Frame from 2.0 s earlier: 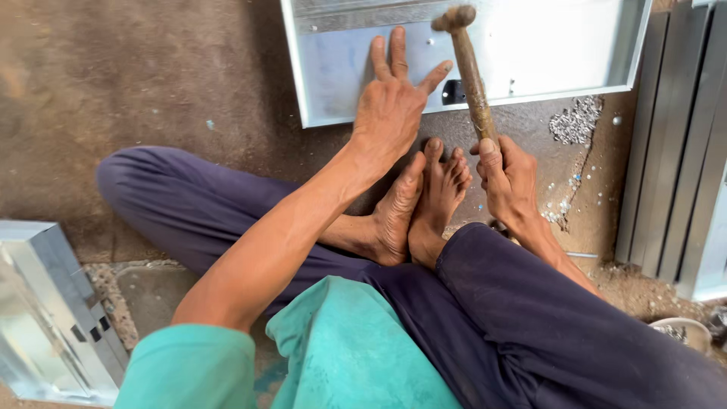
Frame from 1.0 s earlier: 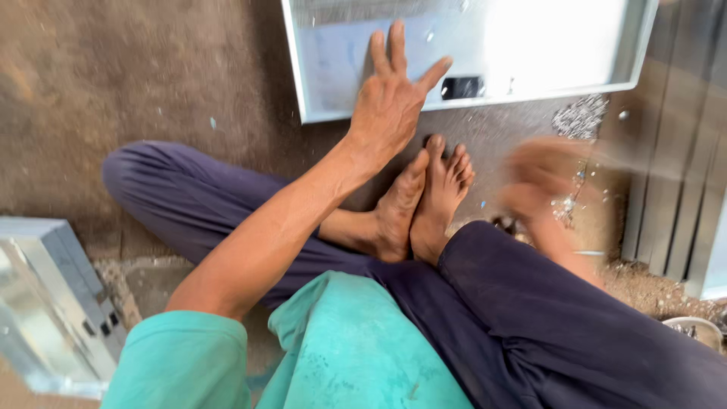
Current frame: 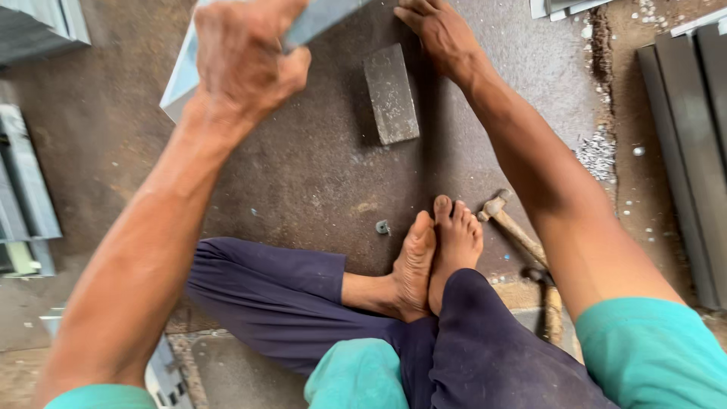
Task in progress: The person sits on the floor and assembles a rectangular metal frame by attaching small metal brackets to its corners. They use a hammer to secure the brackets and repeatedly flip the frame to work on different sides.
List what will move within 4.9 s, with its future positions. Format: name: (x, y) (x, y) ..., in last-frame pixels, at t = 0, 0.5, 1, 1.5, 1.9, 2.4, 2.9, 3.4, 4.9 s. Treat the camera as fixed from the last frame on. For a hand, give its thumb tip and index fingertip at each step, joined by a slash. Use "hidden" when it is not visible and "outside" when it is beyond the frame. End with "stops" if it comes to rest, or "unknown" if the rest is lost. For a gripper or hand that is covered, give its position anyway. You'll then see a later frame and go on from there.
galvanized metal tray with black lock: (267, 28) (305, 115) stops
small metal angle bracket: (383, 227) (383, 227) (384, 186) (380, 183) (413, 178) (422, 179) (415, 174) (403, 173) (412, 115)
left hand: (282, 43)/(293, 42) (332, 151)/(343, 138) (383, 201)/(385, 178) (385, 177)/(386, 162) (407, 174)/(404, 154) (413, 184)/(409, 165) (413, 186)/(411, 175) (402, 186)/(398, 169) (378, 143)/(400, 125)
right hand: (429, 37)/(400, 17) (569, 161)/(572, 156) (579, 140)/(583, 141) (556, 154)/(559, 159) (433, 186)/(433, 184) (423, 189)/(428, 180) (422, 182)/(428, 175) (416, 175)/(415, 169) (518, 173)/(521, 167)

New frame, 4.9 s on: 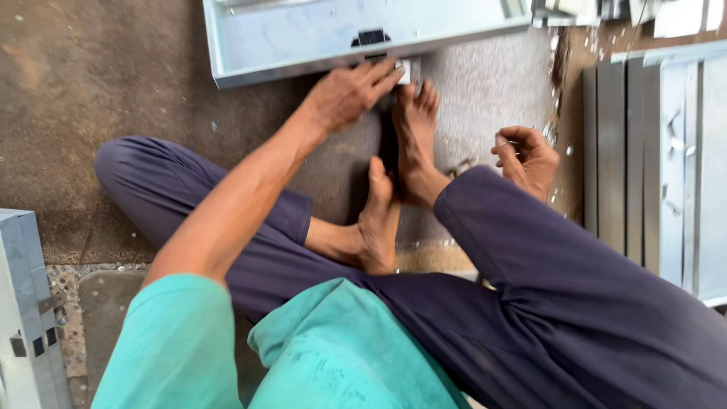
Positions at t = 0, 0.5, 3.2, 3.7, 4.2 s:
galvanized metal tray with black lock: (363, 23) (359, 17) hidden hidden (353, 51)
wooden-handled ball-peen hammer: (462, 170) (462, 170) (441, 116) (479, 115) (467, 118)
left hand: (367, 93)/(394, 76) (234, 35)/(219, 54) unknown
right hand: (499, 140)/(502, 134) (510, 13)/(507, 21) (395, 105)/(400, 96) (473, 151)/(473, 157) (392, 92)/(393, 116)

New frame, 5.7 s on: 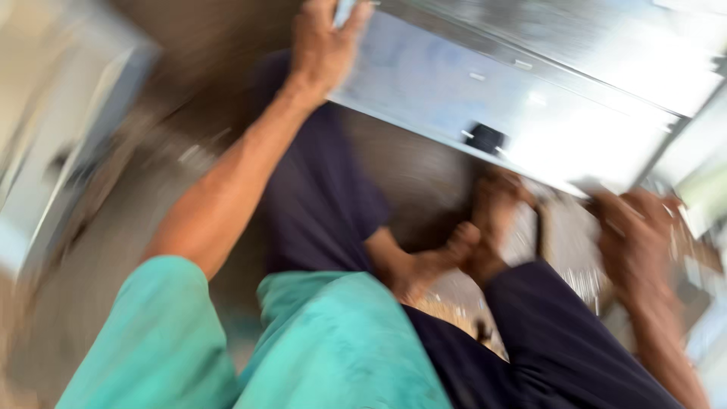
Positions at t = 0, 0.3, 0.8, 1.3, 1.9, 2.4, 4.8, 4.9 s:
galvanized metal tray with black lock: (528, 74) (130, 100) (43, 190) outside stops
galvanized metal tray with black lock: hidden hidden hidden hidden outside (632, 306) (595, 127) (595, 127)
curved metal handle: hidden hidden hidden hidden hidden (649, 246) hidden (646, 18)
left hand: outside/(347, 20) (91, 110)/(114, 132) (45, 252)/(53, 265) (181, 50)/(177, 45) (621, 262)/(625, 258) (557, 354)/(571, 331) unknown
right hand: (579, 196)/(576, 189) (434, 98)/(393, 90) (147, 105)/(138, 105) (434, 94)/(417, 83) (713, 393)/(726, 406) (593, 259)/(599, 255) (681, 54)/(672, 51) (691, 65)/(694, 57)

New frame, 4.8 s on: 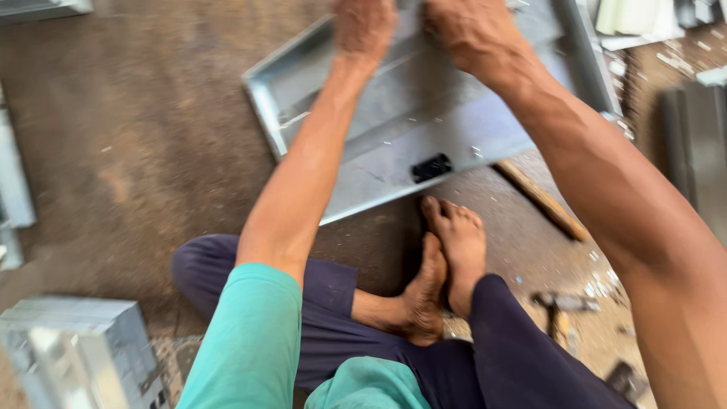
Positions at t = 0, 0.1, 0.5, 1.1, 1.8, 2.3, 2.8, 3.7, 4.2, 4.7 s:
curved metal handle: hidden (405, 7) (427, 250) hidden hidden hidden hidden (408, 232) (423, 229) (431, 228)
right hand: (441, 21)/(434, 23) (441, 38)/(436, 34) (441, 231)/(437, 211) (460, 239)/(457, 219) outside outside (688, 372)/(719, 376) (585, 207)/(585, 207) (545, 216)/(549, 209) (443, 219)/(447, 206)

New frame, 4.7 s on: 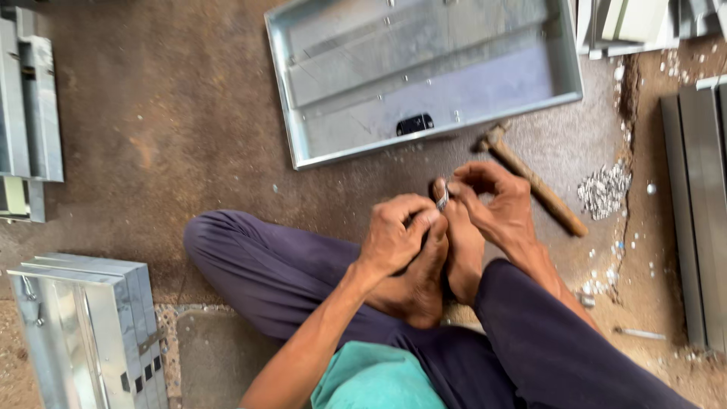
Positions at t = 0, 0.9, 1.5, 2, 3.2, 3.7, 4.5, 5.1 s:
galvanized metal tray with black lock: (420, 62) (420, 62) (420, 62) (420, 62) (420, 62) (420, 62) (372, 42) outside
curved metal handle: (443, 199) (409, 191) (407, 189) (407, 186) (409, 182) (408, 180) (420, 154) (417, 6)
left hand: (432, 212)/(432, 206) (395, 170)/(394, 166) (386, 163)/(384, 160) (385, 164)/(383, 163) (382, 167)/(380, 165) (379, 161)/(377, 159) (366, 107)/(371, 89) outside
right hand: (455, 187)/(459, 176) (443, 183)/(441, 171) (443, 180)/(443, 167) (443, 177)/(444, 166) (446, 172)/(448, 159) (446, 173)/(448, 158) (453, 150)/(454, 139) (430, 2)/outside

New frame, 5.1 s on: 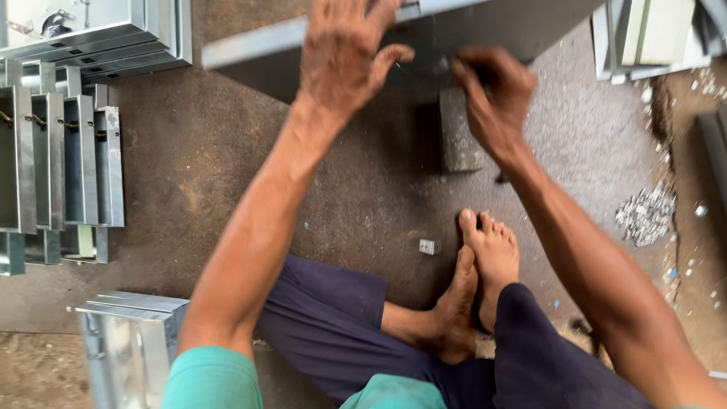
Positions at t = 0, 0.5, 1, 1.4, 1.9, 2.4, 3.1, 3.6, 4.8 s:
galvanized metal tray with black lock: (415, 28) (392, 43) (445, 99) (444, 114) (442, 116) (423, 133) (446, 146) (445, 154) (525, 209)
wooden-handled ball-peen hammer: (524, 210) (524, 210) (524, 210) (524, 210) (524, 210) (563, 212) (500, 171) (699, 218) outside
curved metal handle: (441, 66) (424, 44) hidden hidden hidden hidden hidden hidden hidden
left hand: (404, 58)/outside (372, 42)/(390, 14) (428, 128)/(443, 105) (421, 199)/(458, 172) (419, 210)/(468, 175) (423, 194)/(469, 172) (421, 199)/(479, 177) (425, 194)/(479, 176) (532, 272)/(543, 263)
right hand: (453, 62)/(457, 58) (445, 30)/(471, 16) (490, 122)/(480, 100) (489, 169)/(483, 166) (484, 173)/(483, 174) (592, 254)/(609, 253) (542, 217)/(547, 242) (541, 240)/(545, 253) outside

